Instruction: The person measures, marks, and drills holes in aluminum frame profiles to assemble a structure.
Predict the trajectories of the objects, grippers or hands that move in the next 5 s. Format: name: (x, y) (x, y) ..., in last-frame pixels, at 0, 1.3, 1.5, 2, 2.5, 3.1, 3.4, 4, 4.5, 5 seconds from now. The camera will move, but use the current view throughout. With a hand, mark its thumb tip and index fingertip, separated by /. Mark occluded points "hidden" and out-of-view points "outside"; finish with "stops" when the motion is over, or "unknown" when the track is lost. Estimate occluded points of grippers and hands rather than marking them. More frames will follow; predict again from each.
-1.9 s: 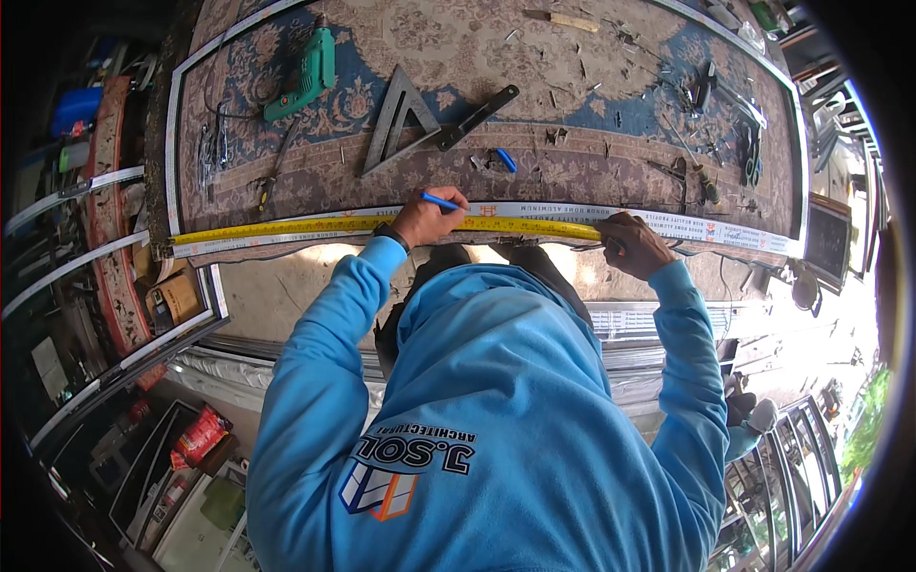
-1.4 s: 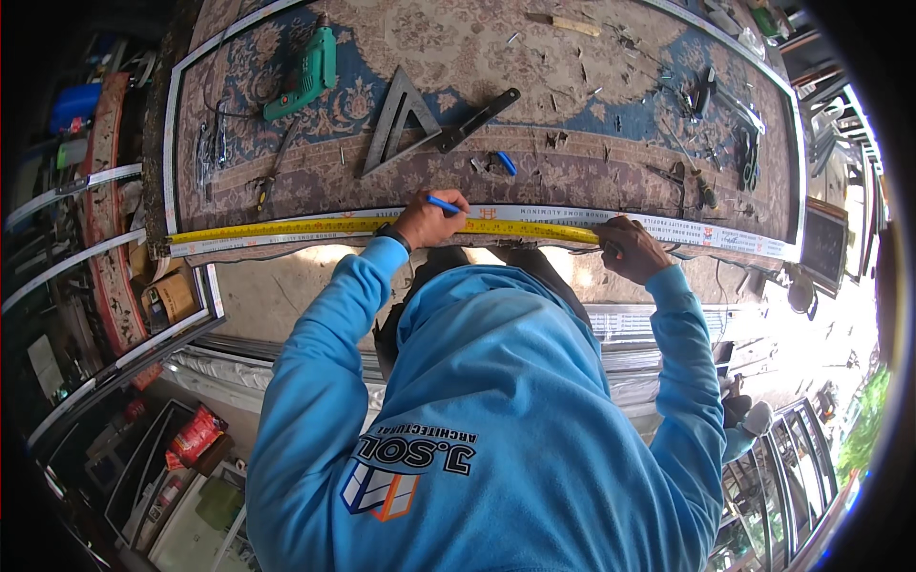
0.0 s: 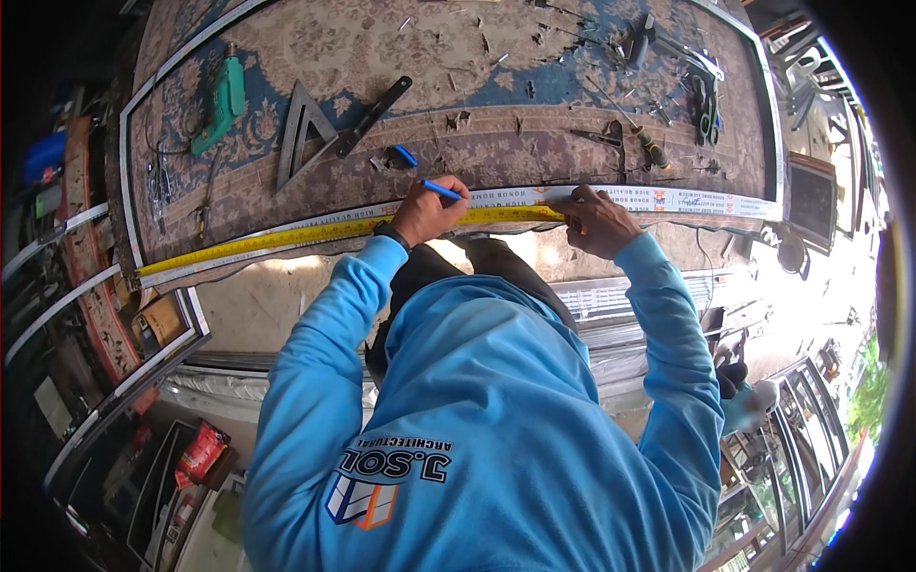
yellow tape measure: (575, 220) (550, 221) (520, 223) (526, 197) (566, 143) stops
blue marker pen: (442, 190) (312, 255) (377, 255) (408, 246) (298, 201) (293, 208) (289, 239) (430, 232) (440, 228) (442, 228)
metal triangular speed square: (303, 136) (303, 136) (303, 136) (303, 136) (303, 136) (316, 122) (471, 200) (499, 226) stops
left hand: (466, 204)/(463, 197) (332, 254)/(328, 217) (368, 247)/(375, 215) (426, 226)/(418, 193) (313, 188)/(293, 175) (316, 200)/(294, 171) (304, 215)/(308, 201) (452, 220)/(445, 212) (460, 217)/(451, 210) (462, 218)/(454, 210)
right hand: (576, 232)/(554, 206) (550, 235)/(536, 205) (524, 237)/(512, 191) (519, 208)/(523, 140) (415, 128)/(423, 115) (356, 124)/(365, 123) (509, 160)/(502, 149) (516, 190)/(510, 178) stops

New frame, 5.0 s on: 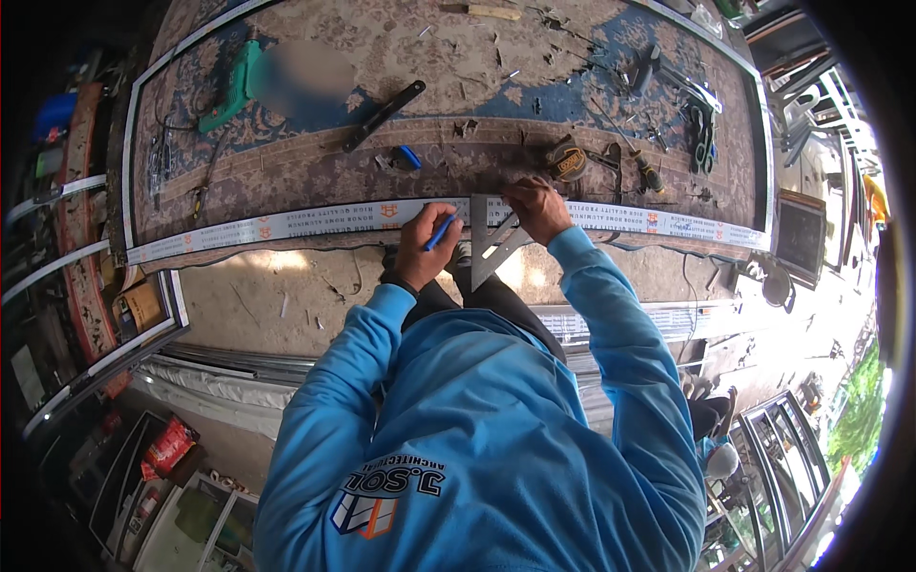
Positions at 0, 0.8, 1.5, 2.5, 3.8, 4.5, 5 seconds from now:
blue marker pen: (439, 232) (457, 238) (345, 259) (360, 249) (334, 134) (323, 150) (331, 167)
metal triangular speed square: (492, 236) (493, 236) (429, 238) (402, 239) (473, 89) stops
left hand: (460, 223)/(452, 215) (469, 230)/(467, 219) (358, 245)/(352, 235) (372, 240)/(367, 229) (342, 150)/(332, 151) (339, 162)/(337, 162) (341, 185)/(342, 183)
right hand: (510, 200)/(503, 191) (510, 201)/(504, 193) (452, 201)/(445, 195) (424, 200)/(417, 193) (426, 167)/(438, 152) (469, 238)/(466, 242) (474, 236)/(473, 240)

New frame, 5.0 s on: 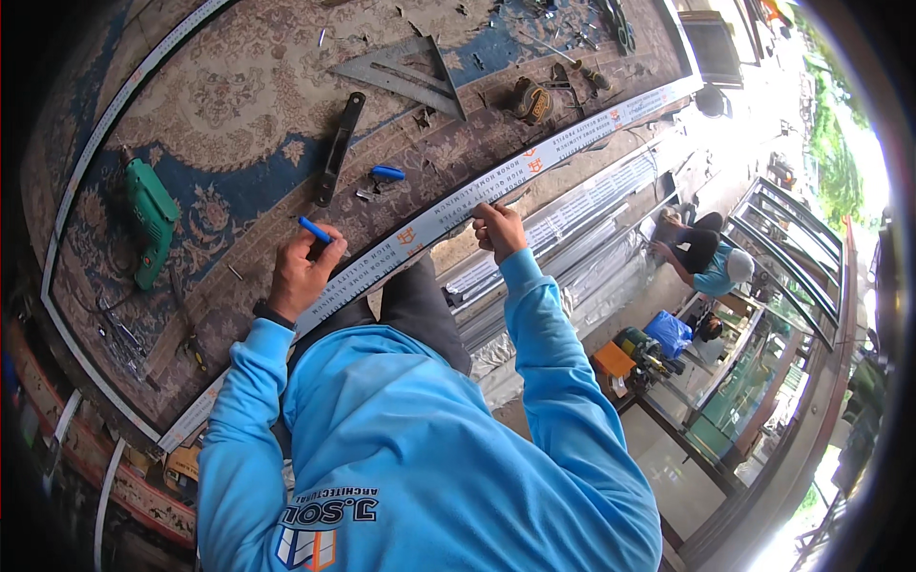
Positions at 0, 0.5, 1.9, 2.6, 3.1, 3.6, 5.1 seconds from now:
right hand: (476, 209)/(476, 212) (477, 208)/(477, 213) (438, 239)/(447, 243) (398, 271)/(406, 272) (399, 264)/(403, 258) (397, 263)/(403, 259) (427, 248)/(439, 247)

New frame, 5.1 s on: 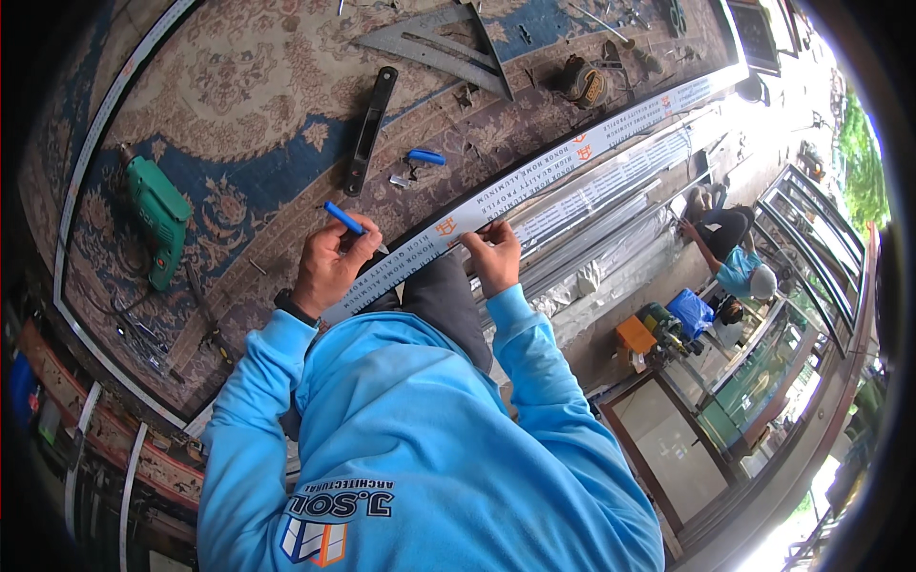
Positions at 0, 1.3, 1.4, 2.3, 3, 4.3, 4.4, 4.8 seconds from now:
right hand: (465, 233)/(477, 232) (510, 200)/(521, 204) (495, 209)/(507, 213) (438, 247)/(463, 241) (528, 187)/(538, 187) (530, 186)/(537, 187) (528, 188)/(536, 189) (508, 198)/(524, 202)

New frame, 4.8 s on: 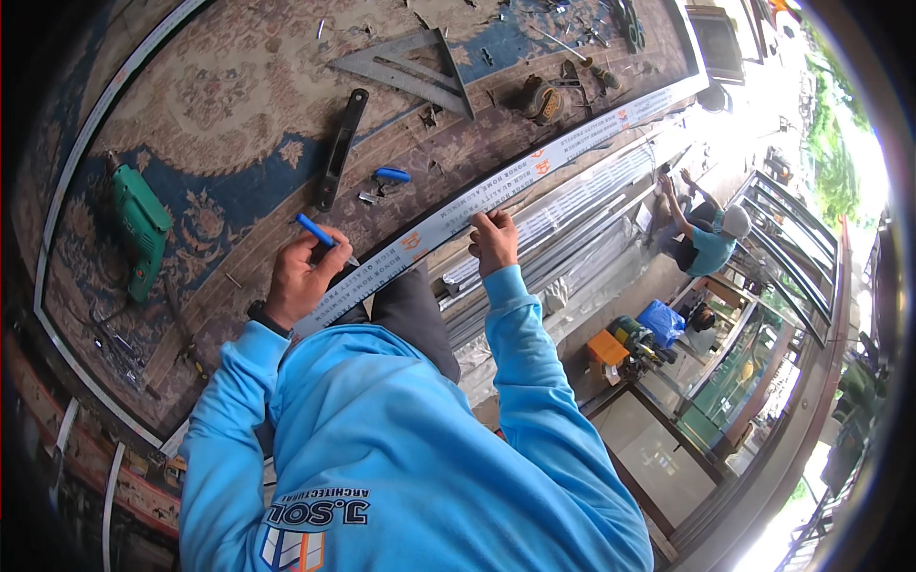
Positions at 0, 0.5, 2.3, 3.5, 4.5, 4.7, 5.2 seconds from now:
left hand: (346, 249)/(344, 244) (345, 249)/(343, 245) (346, 251)/(344, 246) (342, 250)/(341, 246) (326, 244)/(327, 239) stops
right hand: (471, 214)/(487, 218) (451, 230)/(464, 229) (438, 241)/(452, 237) (405, 258)/(436, 250) (437, 239)/(461, 233) (440, 235)/(466, 233) (466, 217)/(485, 218)

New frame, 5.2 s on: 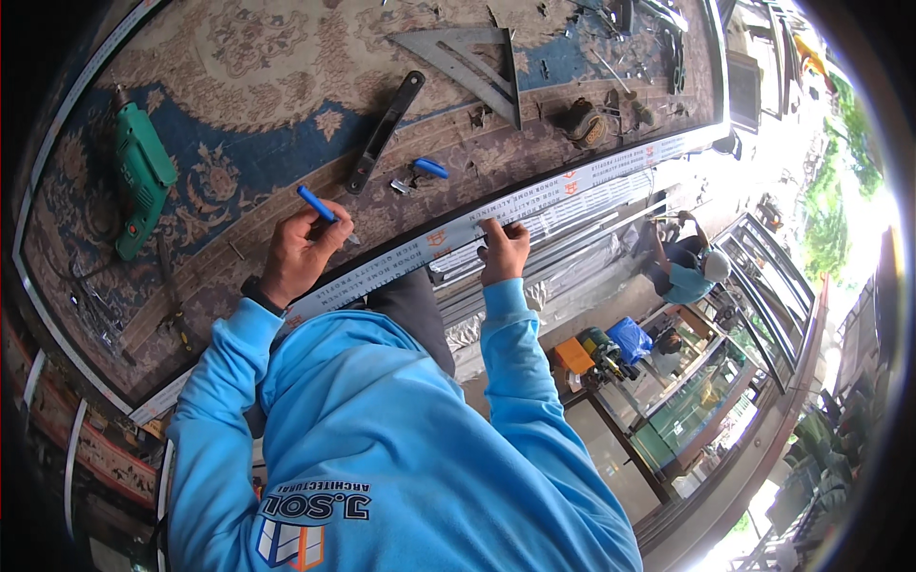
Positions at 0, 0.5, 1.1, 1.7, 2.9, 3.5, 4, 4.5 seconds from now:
blue marker pen: (321, 207) (319, 206) (329, 202) (333, 204) (345, 37) stops
green electric drill: (145, 172) (145, 172) (145, 172) (145, 172) (144, 155) (154, 174) (470, 366) (476, 349)
left hand: (347, 226)/(346, 220) (349, 223)/(346, 219) (359, 223)/(356, 217) (360, 226)/(357, 220) (176, 194)/(120, 147) (156, 239)/(115, 146) (391, 407)/(417, 308) (402, 386)/(430, 291)
right hand: (485, 219)/(501, 223) (521, 201)/(532, 209) (488, 214)/(505, 220) (450, 232)/(474, 233) (484, 233)/(480, 234) (431, 242)/(449, 232) (425, 202)/(478, 204) (420, 204)/(466, 203)

